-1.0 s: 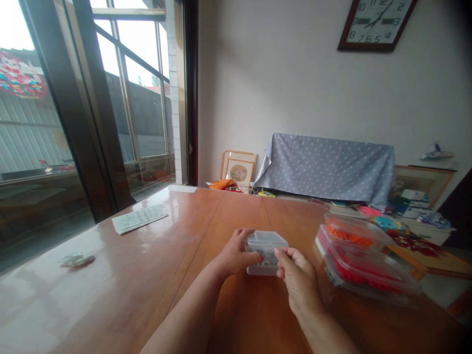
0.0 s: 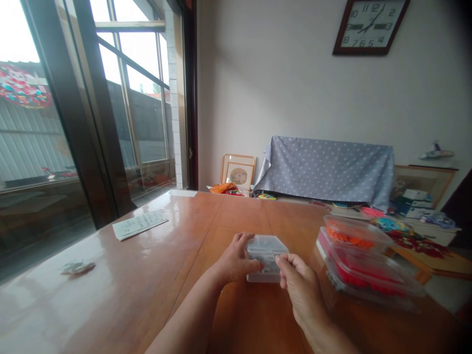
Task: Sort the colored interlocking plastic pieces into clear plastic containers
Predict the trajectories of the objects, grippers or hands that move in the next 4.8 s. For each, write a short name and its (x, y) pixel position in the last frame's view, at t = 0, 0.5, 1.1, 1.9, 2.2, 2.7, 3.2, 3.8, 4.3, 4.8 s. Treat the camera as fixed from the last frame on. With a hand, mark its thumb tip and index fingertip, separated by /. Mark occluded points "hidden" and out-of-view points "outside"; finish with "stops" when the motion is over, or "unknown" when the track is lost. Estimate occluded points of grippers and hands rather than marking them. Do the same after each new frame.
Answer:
small clear hinged box: (265, 260) (266, 260) (266, 258) (265, 259) (265, 259) (266, 261) (267, 262) (267, 262) (265, 261) (258, 253)
pile of gray interlocking pieces: hidden hidden hidden hidden hidden hidden hidden (268, 254) (267, 255) (260, 248)
left hand: (260, 267)/(256, 238) (260, 267)/(256, 237) (259, 266)/(256, 238) (258, 266)/(256, 238) (259, 266)/(256, 238) (262, 267)/(257, 240) (262, 263)/(258, 240) (255, 234)/(258, 240) (252, 234)/(250, 244) (243, 227)/(241, 240)
right hand: (279, 255)/(279, 265) (279, 256)/(279, 265) (278, 257)/(276, 263) (274, 257)/(278, 262) (276, 256)/(279, 262) (284, 254)/(282, 265) (289, 252)/(288, 267) (290, 251)/(289, 266) (289, 251)/(287, 266) (291, 251)/(290, 253)

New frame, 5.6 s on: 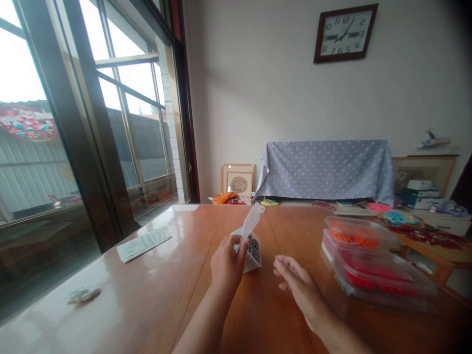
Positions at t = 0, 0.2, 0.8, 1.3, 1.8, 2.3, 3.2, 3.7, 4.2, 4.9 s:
small clear hinged box: (249, 249) (258, 247) (259, 250) (259, 251) (259, 255) (259, 253) (252, 244) (243, 239) (238, 235) (218, 238)
pile of gray interlocking pieces: (254, 250) (258, 251) (269, 255) (278, 257) (273, 269) (273, 268) (271, 262) (268, 260) (265, 264) (259, 267)
left hand: (246, 241)/(243, 243) (256, 248)/(256, 252) (262, 260)/(239, 233) (260, 262)/(243, 235) (260, 267)/(244, 232) (258, 259)/(244, 230) (248, 240)/(235, 227) (234, 234)/(236, 229) (225, 233)/(230, 230) (203, 237)/(211, 237)
right hand: (280, 261)/(275, 261) (281, 257)/(273, 251) (286, 257)/(278, 252) (288, 253)/(277, 256) (289, 255)/(284, 257) (288, 256)/(283, 257) (280, 263)/(278, 254) (278, 265)/(274, 259) stops

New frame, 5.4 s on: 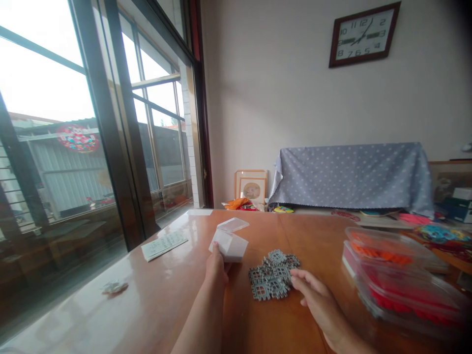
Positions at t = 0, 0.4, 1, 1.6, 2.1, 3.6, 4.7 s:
small clear hinged box: (230, 243) (231, 243) (233, 242) (214, 242) stops
pile of gray interlocking pieces: (273, 275) (273, 275) (273, 275) (273, 275) (280, 274) (288, 282) (278, 283)
right hand: (294, 276)/(289, 273) (294, 276)/(289, 274) (298, 274)/(292, 274) (299, 274)/(294, 274) (302, 269)/(300, 265) (321, 272)/(317, 258) (306, 269)/(306, 254)

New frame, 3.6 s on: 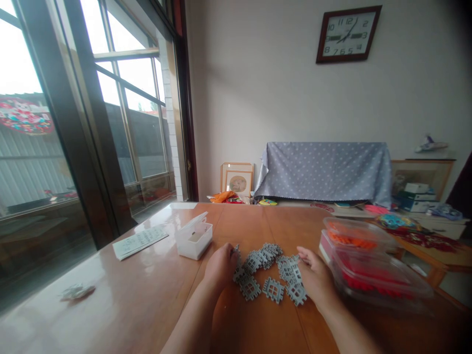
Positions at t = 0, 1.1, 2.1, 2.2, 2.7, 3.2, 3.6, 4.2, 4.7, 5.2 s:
pile of gray interlocking pieces: (270, 272) (261, 275) (260, 278) (259, 277) (256, 272) (265, 275) (264, 276) (265, 276) (259, 280) (259, 271)
left hand: (234, 254)/(234, 257) (223, 256)/(223, 248) (248, 286)/(238, 267) (247, 286)/(238, 267) (235, 276)/(232, 264) (226, 270)/(229, 260) (236, 277)/(239, 267) (239, 280)/(246, 275) (223, 257)/(228, 254) (220, 258)/(223, 254)
right hand: (301, 260)/(298, 248) (288, 259)/(288, 245) (263, 259)/(263, 242) (263, 256)/(261, 242) unknown

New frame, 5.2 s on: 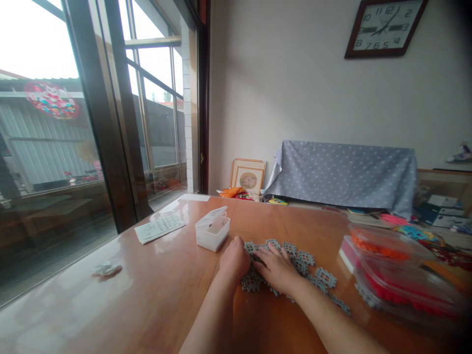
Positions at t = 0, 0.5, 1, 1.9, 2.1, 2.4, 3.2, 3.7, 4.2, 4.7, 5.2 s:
pile of gray interlocking pieces: (282, 268) (283, 268) (275, 273) (286, 277) (288, 273) (283, 270) (292, 273) (294, 273) (298, 290) stops
left hand: (241, 251)/(243, 248) (243, 253)/(246, 252) (243, 253)/(245, 252) (257, 259)/(257, 251) (269, 276)/(269, 262) (264, 285)/(271, 279) (276, 279)/(277, 274) (282, 282)/(281, 278) (283, 280)/(282, 276) (278, 277)/(279, 276) (278, 277)/(279, 276)
right hand: (256, 264)/(253, 253) (257, 261)/(255, 251) (272, 257)/(271, 252) (302, 269)/(301, 261) (307, 289)/(308, 284) (303, 286)/(291, 273) (325, 273)/(315, 274) (333, 265)/(327, 273) (354, 256)/(346, 254) (376, 243)/(370, 237) (374, 242)/(367, 242)

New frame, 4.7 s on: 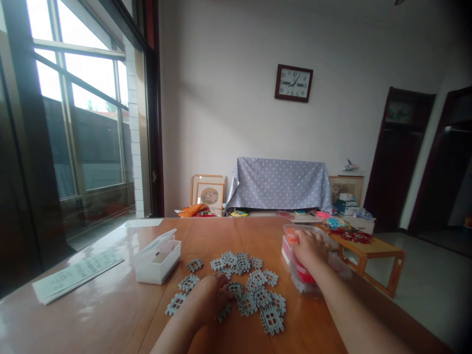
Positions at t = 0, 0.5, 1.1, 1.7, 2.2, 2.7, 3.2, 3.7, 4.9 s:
clear container of orange pieces: (305, 239) (305, 238) (242, 255) (235, 263) (237, 266) stops
clear plastic container lid: (308, 234) (307, 234) (244, 250) (236, 257) (238, 260) (238, 259) (239, 261) (240, 260) (243, 248)
left hand: (225, 293)/(227, 292) (225, 294)/(227, 292) (234, 291)/(217, 245) (229, 285)/(215, 250) (230, 289)/(216, 250) (234, 286)/(213, 250) (236, 284)/(217, 252) (229, 285)/(216, 253) (227, 274)/(225, 261)
right hand: (298, 240)/(296, 235) (297, 238)/(294, 240) (240, 268)/(235, 268) (261, 257)/(261, 250) (262, 258)/(266, 259) (260, 258)/(262, 260) (260, 258)/(261, 261) (260, 257)/(260, 259) (261, 255)/(260, 255)

